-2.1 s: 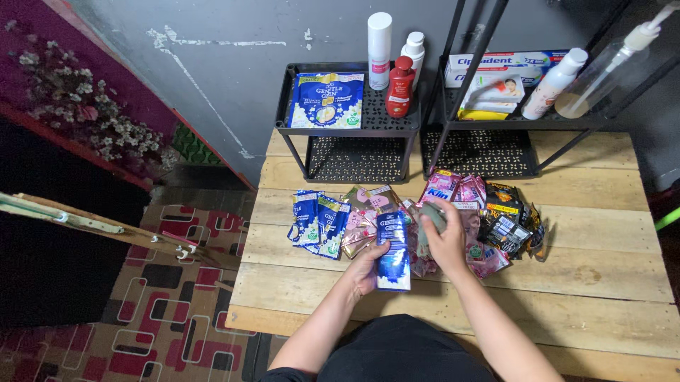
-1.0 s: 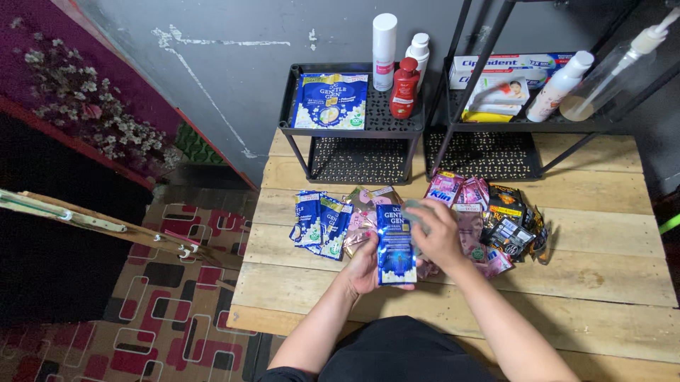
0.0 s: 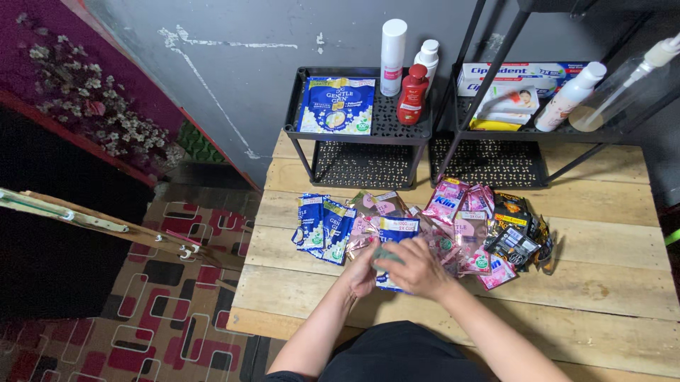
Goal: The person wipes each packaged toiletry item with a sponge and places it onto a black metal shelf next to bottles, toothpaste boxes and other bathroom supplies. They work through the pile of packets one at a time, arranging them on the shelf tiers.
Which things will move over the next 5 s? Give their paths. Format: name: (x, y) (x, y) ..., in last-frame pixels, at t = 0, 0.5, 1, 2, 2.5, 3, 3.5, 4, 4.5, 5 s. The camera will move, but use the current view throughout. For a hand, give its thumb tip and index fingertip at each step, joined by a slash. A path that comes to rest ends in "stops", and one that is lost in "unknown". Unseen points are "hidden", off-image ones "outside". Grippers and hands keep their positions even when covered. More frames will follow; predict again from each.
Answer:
green-grey sponge: (387, 256) (406, 236) (397, 236) (399, 242) (399, 239) (399, 234) (398, 231) (368, 260) (370, 270) (369, 264)
blue Gentle Gen sachet: (395, 250) (374, 223) (348, 89) (362, 112) (362, 105) stops
blue Gentle Gen sachet: (310, 222) (310, 222) (310, 222) (310, 222) (310, 222) (310, 222) (325, 219) (381, 235) (389, 245) (383, 260)
left hand: (376, 236)/(390, 240) (363, 220)/(370, 207) (339, 94)/(329, 68) (369, 124)/(350, 104) (332, 211)/(336, 203) (327, 244)/(297, 213) (329, 223)/(318, 207) (364, 235)/(384, 241) (364, 239)/(386, 243) (357, 238)/(387, 240)
right hand: (388, 270)/(376, 260) (403, 237)/(398, 222) (393, 242)/(389, 223) (397, 247)/(394, 230) (396, 243)/(393, 226) (395, 239)/(392, 221) (394, 236)/(389, 218) (370, 275)/(358, 263) (377, 284)/(363, 276) (373, 277)/(359, 269)

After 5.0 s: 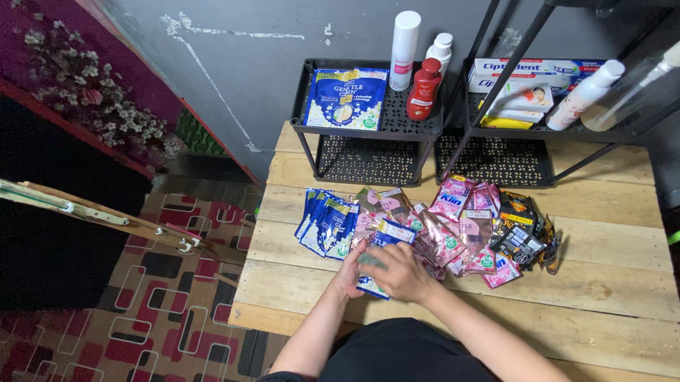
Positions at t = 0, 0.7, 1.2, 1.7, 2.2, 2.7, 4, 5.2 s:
green-grey sponge: (371, 261) (405, 217) (404, 216) (376, 258) (378, 266) (381, 256) (378, 250) (400, 227)
blue Gentle Gen sachet: (385, 258) (385, 249) (384, 253) (390, 250) (380, 247) (376, 241) (387, 254) (361, 89)
left hand: (358, 235)/(388, 238) (361, 232)/(396, 238) (367, 237)/(397, 244) (372, 235)/(390, 237) (359, 229)/(386, 229) (355, 224)/(388, 225) (371, 230)/(388, 236) (361, 88)/(344, 51)
right hand: (374, 275)/(361, 266) (407, 230)/(397, 218) (405, 229)/(397, 217) (378, 273)/(367, 266) (382, 283)/(372, 275) (390, 269)/(377, 262) (382, 262)/(369, 257) (395, 231)/(394, 215)

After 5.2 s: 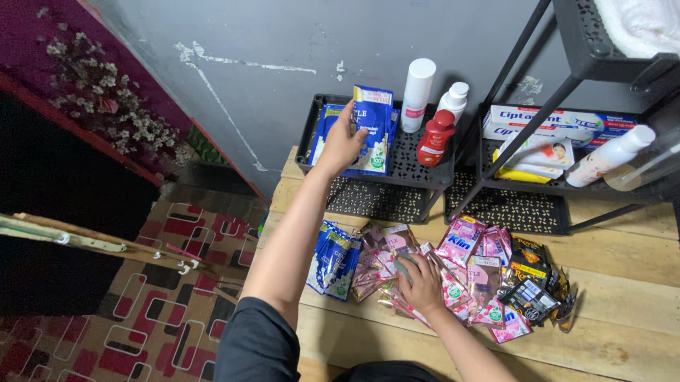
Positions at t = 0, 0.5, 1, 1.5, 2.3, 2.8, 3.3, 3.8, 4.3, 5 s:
green-grey sponge: (404, 266) (404, 268) (405, 269) (405, 270) (405, 266) (405, 264) (387, 281) (405, 267) (411, 266) (380, 313)
blue Gentle Gen sachet: (371, 125) (376, 140) (374, 141) (374, 138) stops
blue Gentle Gen sachet with yellow top strip: (329, 262) (329, 262) (329, 262) (329, 262) (329, 262) (328, 269) (355, 282) (380, 296) (385, 299) (384, 289)
left hand: (371, 124)/(354, 86) (384, 135)/(361, 102) (386, 158)/(383, 115) (398, 151)/(382, 114) (334, 272)/(318, 245) (332, 259)/(321, 243) (339, 257)/(368, 258) (349, 262)/(390, 268) (352, 261)/(395, 270) (349, 260)/(388, 266)
right hand: (399, 269)/(399, 253) (399, 274)/(398, 256) (399, 273)/(400, 256) (400, 271)/(399, 254) (400, 270)/(399, 252) (399, 269)/(398, 250) (383, 292)/(379, 277) (403, 274)/(398, 263) (411, 272)/(403, 260) (389, 323)/(375, 316)

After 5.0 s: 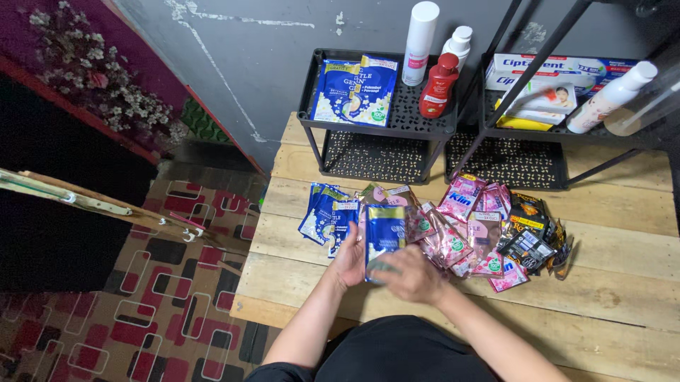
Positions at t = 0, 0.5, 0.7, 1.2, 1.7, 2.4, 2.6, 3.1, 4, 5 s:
green-grey sponge: (381, 268) (378, 256) (401, 217) (408, 223) (405, 219) (408, 218) (396, 233) (408, 225) (420, 214) (404, 213)
blue Gentle Gen sachet with yellow top strip: (386, 242) (393, 254) (391, 259) (389, 251) (392, 258) (378, 247) (375, 246) (374, 243) (382, 241) (338, 133)
left hand: (350, 222)/(388, 227) (356, 226)/(394, 234) (361, 231)/(400, 240) (352, 224)/(394, 233) (376, 237)/(401, 241) (388, 239)/(396, 248) (385, 238)/(400, 247) (385, 226)/(398, 238) (384, 229)/(396, 227) (324, 123)/(328, 108)
right hand: (390, 279)/(376, 272) (386, 268)/(373, 263) (402, 230)/(393, 220) (408, 239)/(400, 228) (404, 230)/(396, 219) (409, 227)/(402, 214) (401, 240)/(396, 229) (407, 232)/(403, 218) (420, 211)/(420, 198) (402, 215)/(402, 197)

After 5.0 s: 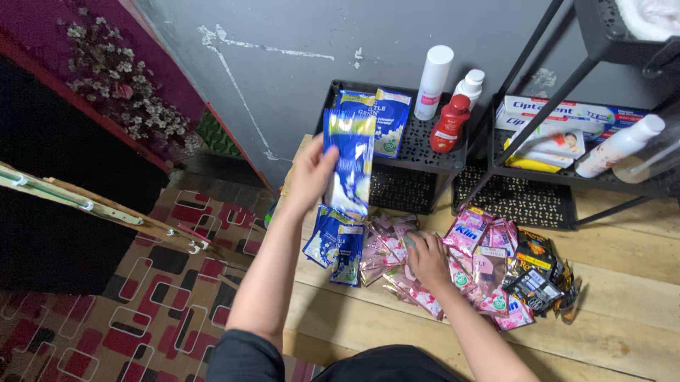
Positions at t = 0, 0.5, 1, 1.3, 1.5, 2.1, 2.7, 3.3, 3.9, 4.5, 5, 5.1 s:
green-grey sponge: (410, 243) (412, 245) (412, 247) (412, 247) (412, 247) (411, 247) (413, 248) (411, 251) (410, 251) (398, 256) (404, 236) (407, 246)
blue Gentle Gen sachet with yellow top strip: (350, 161) (345, 116) (351, 125) (352, 123) stops
blue Gentle Gen sachet: (347, 255) (347, 255) (347, 255) (347, 255) (347, 255) (347, 255) (347, 255) (347, 255) (356, 252) (361, 261) (383, 283) (378, 276)
left hand: (337, 151)/(341, 136) (334, 99)/(327, 70) (358, 132)/(344, 103) (363, 138)/(357, 113) (370, 142)/(364, 138) (354, 163)/(360, 150) (359, 269)/(337, 241) (361, 267)/(349, 244) (365, 267)/(349, 241) (357, 252)/(362, 245) (363, 249)/(398, 262) (351, 245)/(390, 256)

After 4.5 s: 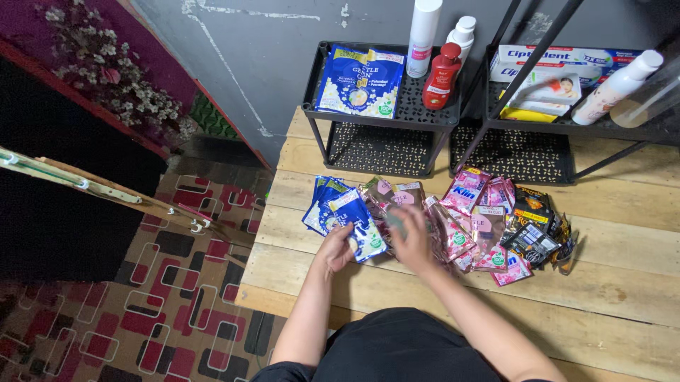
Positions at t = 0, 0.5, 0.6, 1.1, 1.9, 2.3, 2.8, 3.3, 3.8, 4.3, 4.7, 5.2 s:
green-grey sponge: (395, 221) (401, 200) (404, 210) (413, 208) (388, 234) (388, 243) (389, 237) (400, 221) (393, 221) (387, 239) (410, 215) (400, 207)
blue Gentle Gen sachet: (358, 225) (381, 245) (376, 238) (386, 245) (392, 239) (370, 236) (378, 243) (380, 238) (380, 238) (386, 243) (389, 244) (379, 233)
left hand: (355, 220)/(360, 213) (361, 216)/(396, 228) (349, 213)/(389, 222) (357, 219)/(402, 234) (359, 218)/(396, 229) (380, 221)/(397, 230) (384, 232)/(398, 240) (383, 223)/(392, 223) (353, 216)/(391, 220) (363, 221)/(396, 229) (380, 223)/(405, 227) (381, 224)/(389, 226)
right hand: (391, 226)/(391, 208) (402, 214)/(392, 201) (402, 218)/(395, 205) (411, 211)/(406, 198) (395, 246)/(382, 239) (392, 254)/(379, 247) (382, 249)/(383, 237) (404, 239)/(401, 231) (396, 240)/(385, 228) (391, 255)/(378, 244) (405, 228)/(400, 212) (395, 218)/(389, 203)

